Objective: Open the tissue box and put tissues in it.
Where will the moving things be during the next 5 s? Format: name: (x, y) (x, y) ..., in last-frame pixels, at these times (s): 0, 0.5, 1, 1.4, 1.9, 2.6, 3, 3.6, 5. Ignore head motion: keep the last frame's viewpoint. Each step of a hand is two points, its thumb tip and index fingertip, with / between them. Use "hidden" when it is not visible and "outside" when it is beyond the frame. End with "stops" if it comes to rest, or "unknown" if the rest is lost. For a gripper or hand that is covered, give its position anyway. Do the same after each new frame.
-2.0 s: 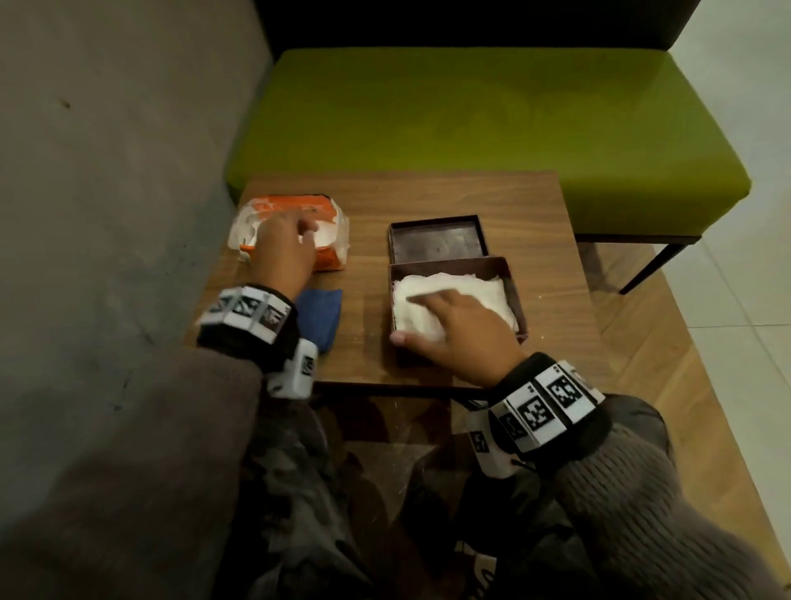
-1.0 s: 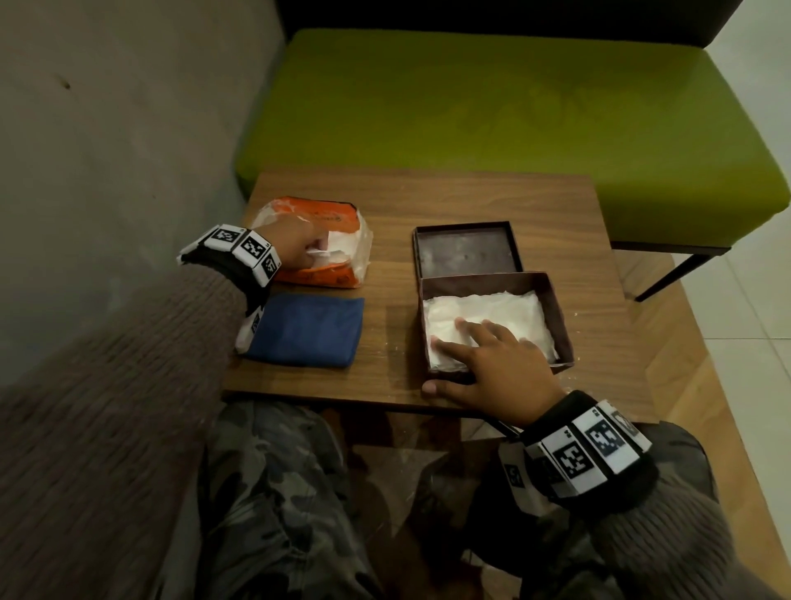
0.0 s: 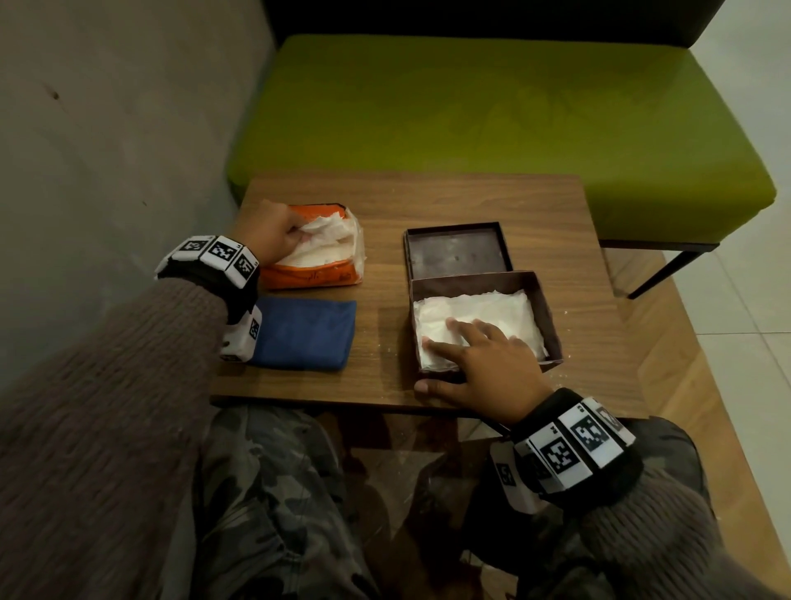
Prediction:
bunch of white tissues: (318, 240) (273, 191) (408, 340) (439, 372) (443, 385) (477, 425) (465, 454) (484, 372) (522, 357)
left hand: (310, 236)/(302, 241) (243, 179)/(242, 185) (363, 318)/(385, 307) (425, 360)/(413, 328) (439, 353)/(445, 339) (505, 428)/(495, 385) (474, 459)/(476, 387) (445, 352)/(426, 319) (338, 254)/(355, 252)
right hand: (417, 384)/(421, 336) (414, 388)/(434, 340) (439, 329)/(443, 330) (492, 355)/(494, 348) (426, 428)/(431, 391) (472, 360)/(464, 336) (464, 413)/(473, 376) (503, 357)/(512, 327) (417, 378)/(428, 333)

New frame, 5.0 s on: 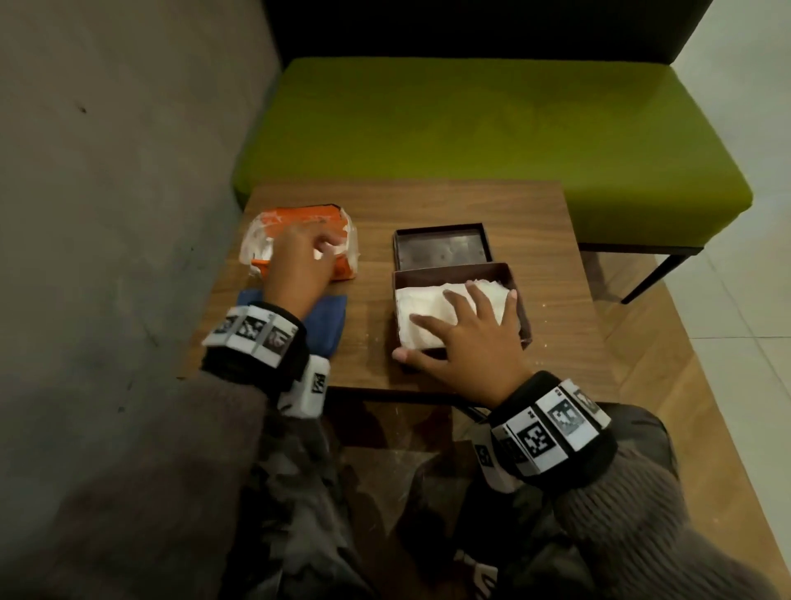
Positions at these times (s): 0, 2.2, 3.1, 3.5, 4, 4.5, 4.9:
bunch of white tissues: (297, 250) (358, 296) (427, 383) (439, 383) (440, 388) (449, 381) (440, 361)
left hand: (328, 246)/(344, 244) (303, 251)/(354, 274) (407, 338)/(407, 331) (419, 350)/(435, 346) (423, 342)/(405, 323) (446, 371)/(424, 335) (401, 367)/(399, 338)
right hand: (395, 353)/(410, 318) (412, 284)/(398, 297) (454, 355)/(437, 345) (470, 340)/(436, 338) (446, 352)/(438, 335) (457, 345)/(463, 330) (489, 334)/(490, 312)

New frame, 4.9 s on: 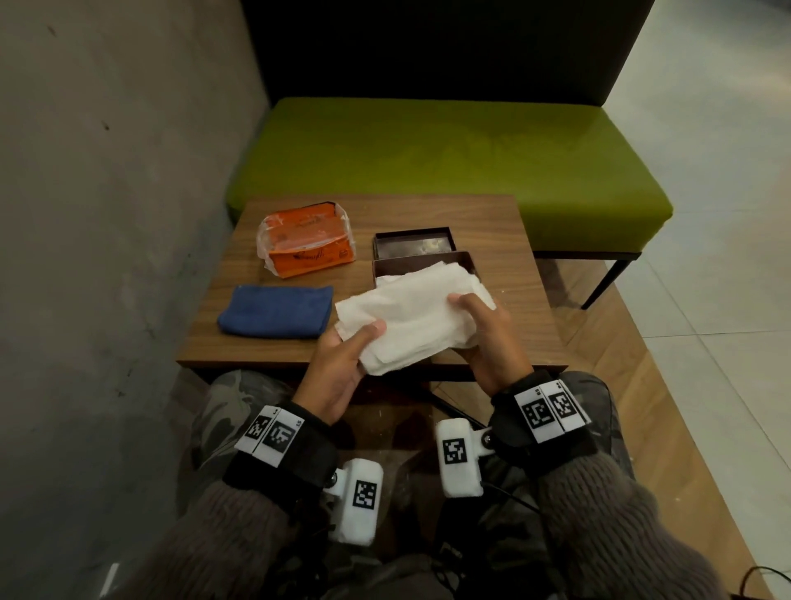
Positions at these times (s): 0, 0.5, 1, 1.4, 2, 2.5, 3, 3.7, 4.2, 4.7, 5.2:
dark brown plastic box lid: (414, 244) (414, 244) (414, 244) (414, 244) (414, 244) (412, 238) (394, 145) (443, 268) (441, 279) (443, 276) (439, 264)
bunch of white tissues: (413, 317) (418, 318) (430, 264) (426, 281) (428, 280) (439, 281) (439, 281) hidden hidden hidden hidden
left hand: (381, 324)/(379, 304) (383, 320)/(381, 300) (386, 263)/(376, 254) (394, 272)/(385, 250) (356, 252)/(371, 242) (381, 272)/(383, 268) (352, 149)/(342, 134) (395, 228)/(398, 242) (394, 245)/(396, 244) (420, 245)/(408, 244) (441, 252)/(434, 233)
right hand: (451, 294)/(453, 282) (451, 299)/(446, 291) (469, 260)/(474, 242) (463, 281)/(477, 234) (394, 332)/(395, 298) (419, 317)/(411, 299) (463, 243)/(478, 223) (486, 245)/(489, 249) (479, 252)/(484, 257) (475, 249)/(487, 258) (443, 254)/(448, 231)

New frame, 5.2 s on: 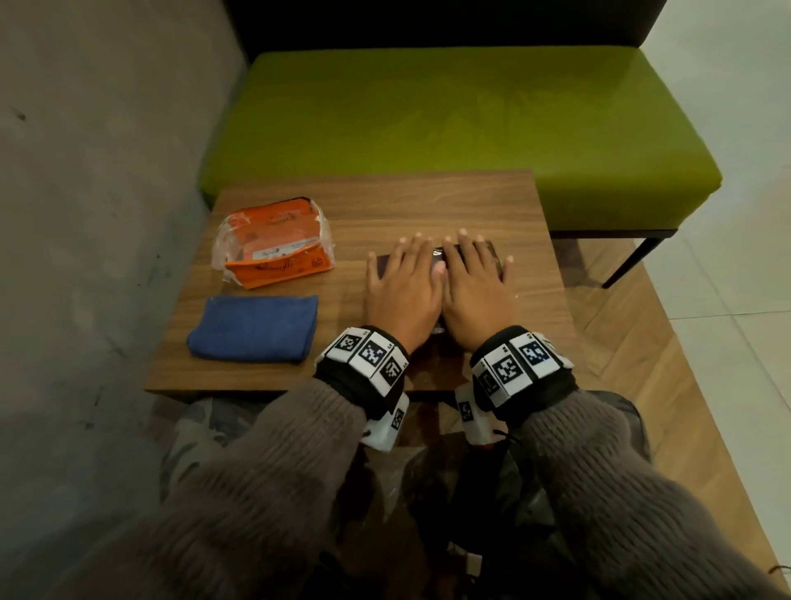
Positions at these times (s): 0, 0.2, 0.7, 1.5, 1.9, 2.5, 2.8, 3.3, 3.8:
brown woven tissue box: (439, 314) (439, 314) (434, 260) (423, 298) (427, 297) (427, 297) (427, 297) (420, 298) (426, 281)
dark brown plastic box lid: (439, 275) (438, 290) (436, 293) hidden hidden hidden hidden hidden hidden
left hand: (440, 262)/(432, 234) (411, 264)/(393, 233) (361, 215)/(383, 237) (379, 295)/(386, 282) (426, 287)/(427, 273) (431, 285)/(434, 269) (431, 274)/(426, 278) (400, 270)/(400, 251) (391, 305)/(399, 294)
right hand: (443, 263)/(449, 232) (463, 264)/(477, 236) (499, 210)/(483, 234) (445, 312)/(466, 275) (406, 311)/(454, 247) (405, 310)/(455, 245) (405, 310)/(454, 245) (414, 307)/(475, 245) (460, 308)/(448, 293)

